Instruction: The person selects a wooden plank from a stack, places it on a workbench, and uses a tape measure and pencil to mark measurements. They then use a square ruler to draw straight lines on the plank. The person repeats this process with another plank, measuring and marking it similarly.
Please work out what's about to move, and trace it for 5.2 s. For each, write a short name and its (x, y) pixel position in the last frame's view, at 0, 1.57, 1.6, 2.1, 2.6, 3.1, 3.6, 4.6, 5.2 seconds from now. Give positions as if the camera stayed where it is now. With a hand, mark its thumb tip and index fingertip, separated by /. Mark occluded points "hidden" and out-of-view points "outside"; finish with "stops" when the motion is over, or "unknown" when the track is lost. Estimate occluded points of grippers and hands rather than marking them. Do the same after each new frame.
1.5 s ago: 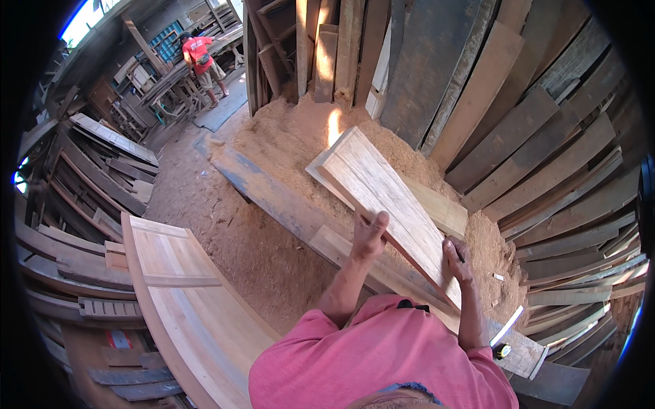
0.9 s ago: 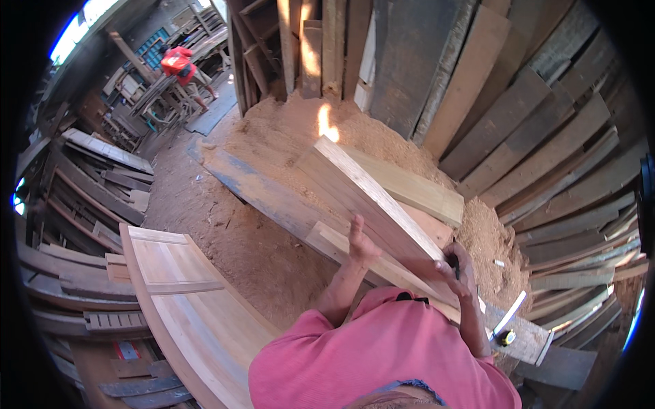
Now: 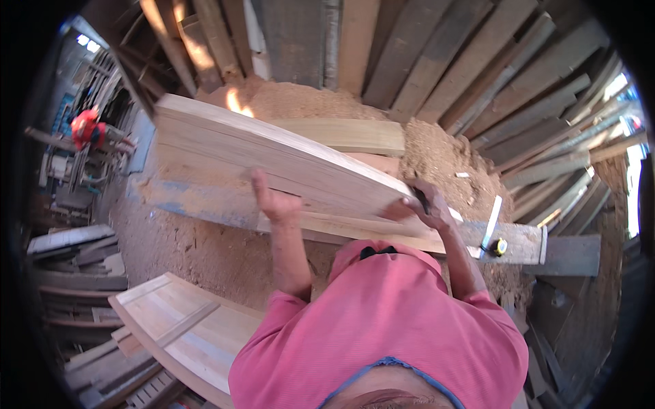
light wooden plank: (292, 174) (413, 210) (414, 211) (401, 200) (381, 189) (379, 190) (378, 193) (370, 190) (364, 189)
yellow and black tape measure: (497, 247) (500, 245) (502, 244) (489, 197) (418, 222) (538, 166) (532, 152) (496, 153) (452, 164)
dark pencil: (423, 201) (501, 250) (503, 250) (477, 211) (413, 213) (504, 150) (497, 139) (469, 158) (433, 160)
left hand: (251, 175)/(258, 148) (406, 215)/(399, 180) (405, 216)/(400, 181) (398, 208)/(399, 198) (372, 211)/(364, 204) (371, 220)/(352, 170) (365, 224)/(347, 175) (351, 198)/(350, 174) (365, 236)/(358, 191)
right hand: (400, 203)/(406, 185) (491, 244)/(498, 243) (492, 243)/(498, 242) (463, 207)/(461, 180) (403, 227)/(397, 193) (489, 150)/(491, 127) (482, 139)/(481, 115) (453, 140)/(444, 123) (407, 160)/(411, 126)

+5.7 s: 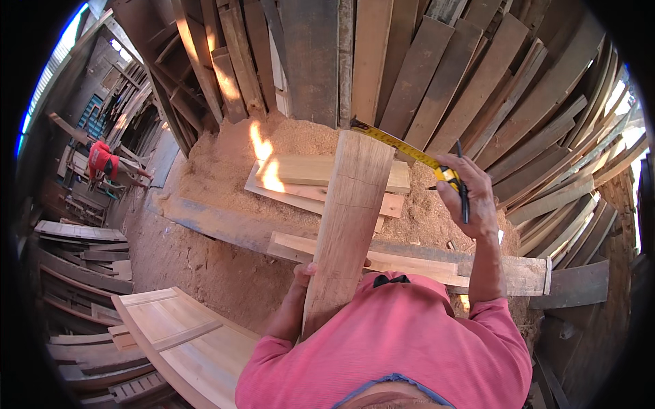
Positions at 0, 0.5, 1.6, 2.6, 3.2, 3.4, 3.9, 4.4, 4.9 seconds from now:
light wooden plank: (346, 230) (346, 235) (351, 229) (215, 226) (295, 208) (310, 206) (310, 208) (309, 206) (289, 207)
yellow and black tape measure: (448, 177) (432, 179) (437, 176) (415, 217) (395, 231) (389, 245) (395, 250) (392, 248) (404, 235)
dark pencil: (463, 186) (444, 183) (448, 178) (434, 215) (405, 227) (395, 241) (400, 247) (399, 245) (419, 233)
left hand: (315, 266)/(353, 249) (314, 267)/(366, 255) (323, 255)/(363, 246) (116, 153)/(148, 120) (276, 208)/(296, 179) (295, 206)/(316, 181) (297, 207)/(316, 181) (296, 206)/(314, 181) (257, 193)/(274, 174)
right hand: (440, 186)/(439, 161) (428, 189)/(427, 164) (433, 184)/(432, 163) (412, 213)/(405, 207) (396, 243)/(384, 226) (388, 254)/(378, 239) (393, 259)/(383, 243) (393, 255)/(383, 242) (403, 244)/(394, 230)

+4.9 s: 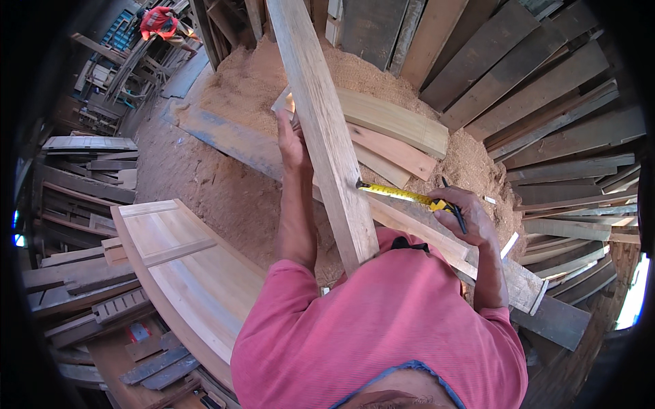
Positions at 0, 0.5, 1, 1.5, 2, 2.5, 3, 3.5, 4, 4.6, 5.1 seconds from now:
light wooden plank: (324, 138) (322, 143) (347, 157) (346, 147) (347, 143) (344, 117) (326, 51) (341, 95) (302, 87) (438, 171) (422, 208)
yellow and black tape measure: (441, 206) (448, 203) (415, 208) (419, 210) (423, 209) (453, 201) (456, 220) (451, 235) (477, 262) (503, 292) (502, 290)
dark pencil: (456, 210) (467, 208) (432, 206) (429, 208) (431, 208) (460, 211) hidden hidden hidden hidden hidden
left hand: (293, 114)/(315, 99) (300, 130)/(322, 123) (332, 142)/(328, 143) (334, 131)/(327, 132) (334, 130)/(327, 130) (330, 119)/(323, 116) (337, 95)/(328, 83) (347, 120)/(349, 105) (315, 112)/(309, 105) (407, 181)/(404, 155) (405, 211)/(407, 190)
right hand: (438, 215)/(432, 196) (448, 212)/(440, 191) (419, 216)/(413, 197) (419, 218)/(413, 198) (420, 218)/(414, 198) (445, 209)/(446, 187) (450, 221)/(454, 212) (445, 236)/(450, 227) (486, 235)/(492, 234) (500, 288)/(502, 291) (491, 297)/(489, 308)

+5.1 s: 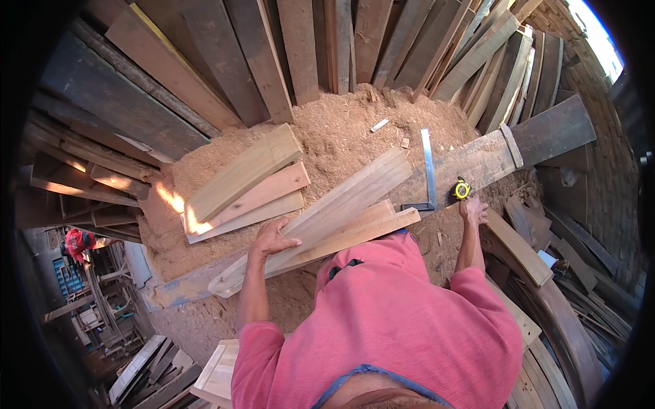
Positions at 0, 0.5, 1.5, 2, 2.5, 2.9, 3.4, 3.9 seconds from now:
light wooden plank: (312, 223) (304, 217) (334, 234) (332, 244) (329, 248) (322, 235) (298, 193) (227, 168)
dark pencil: hidden hidden (441, 240) (444, 248) (443, 248) (452, 244) (442, 226) (423, 207)
metal try square with black handle: (430, 176) (429, 176) (429, 226) (442, 234) (434, 237) (445, 233) (417, 224) (382, 207)
left hand: (299, 244)/(290, 223) (292, 240)/(281, 224) (310, 256)/(300, 242) (315, 264)/(305, 251) (321, 269)/(318, 247) (304, 250)/(306, 229) (279, 200)/(287, 194) (220, 212)/(216, 176)
right hand: (465, 196)/(475, 202) (427, 202)/(436, 209) (439, 229)/(438, 230) (438, 237)/(438, 237) (439, 236)/(438, 238) (451, 232)/(450, 234) (445, 214)/(438, 205) (425, 192)/(417, 188)

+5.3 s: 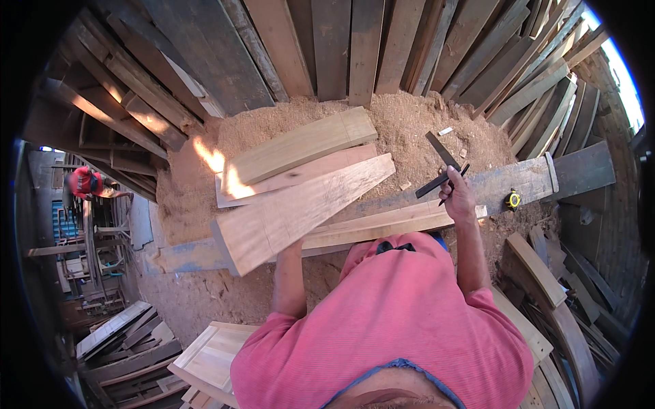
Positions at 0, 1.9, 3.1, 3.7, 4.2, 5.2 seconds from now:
light wooden plank: (302, 207) (405, 248) (306, 179) (339, 171) (344, 169) (348, 168)
dark pencil: (454, 184) (471, 193) (473, 161) (405, 163) (403, 161) (416, 192)
metal try square with black handle: (447, 162) (467, 173) (497, 179) stops
left hand: (264, 201)/(284, 184) (385, 210)/(395, 205) (313, 177)/(296, 169) (293, 188)/(307, 170) (295, 188)/(311, 169) (295, 193)/(307, 173)
right hand: (450, 167)/(447, 172) (469, 175)/(468, 181) (463, 157)/(463, 162) (405, 157)/(398, 148) (395, 161)/(397, 155) (400, 184)/(393, 178)

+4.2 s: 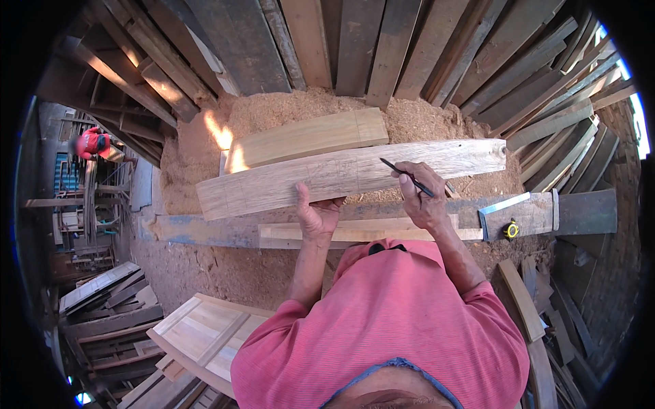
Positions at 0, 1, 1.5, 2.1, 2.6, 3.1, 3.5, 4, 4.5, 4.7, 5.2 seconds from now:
light wooden plank: (348, 173) (352, 173) (342, 180) (311, 179) (317, 176) (291, 175) (293, 168) (295, 171) (286, 186) (288, 191) (407, 128)
dark pencil: (407, 178) (415, 210) (439, 159) (378, 193) (368, 197) (420, 178) (401, 180) (399, 182) (393, 190) (392, 189) (429, 192)
left hand: (295, 185)/(316, 167) (295, 189)/(311, 170) (292, 194)/(309, 170) (301, 185)/(303, 172) (312, 183)/(324, 176) (319, 194)/(322, 195) (328, 191)/(330, 196) (322, 201)/(324, 178) (292, 183)/(315, 180) (291, 185)/(319, 183) (359, 135)/(362, 142)
right hand: (399, 176)/(403, 171) (400, 200)/(395, 192) (422, 182)/(428, 149) (374, 190)/(373, 180) (354, 193)/(351, 185) (399, 167)/(396, 157) (389, 195)/(391, 169) (384, 197)/(394, 180) (378, 211)/(387, 187) (375, 212)/(383, 187) (407, 200)/(408, 155)

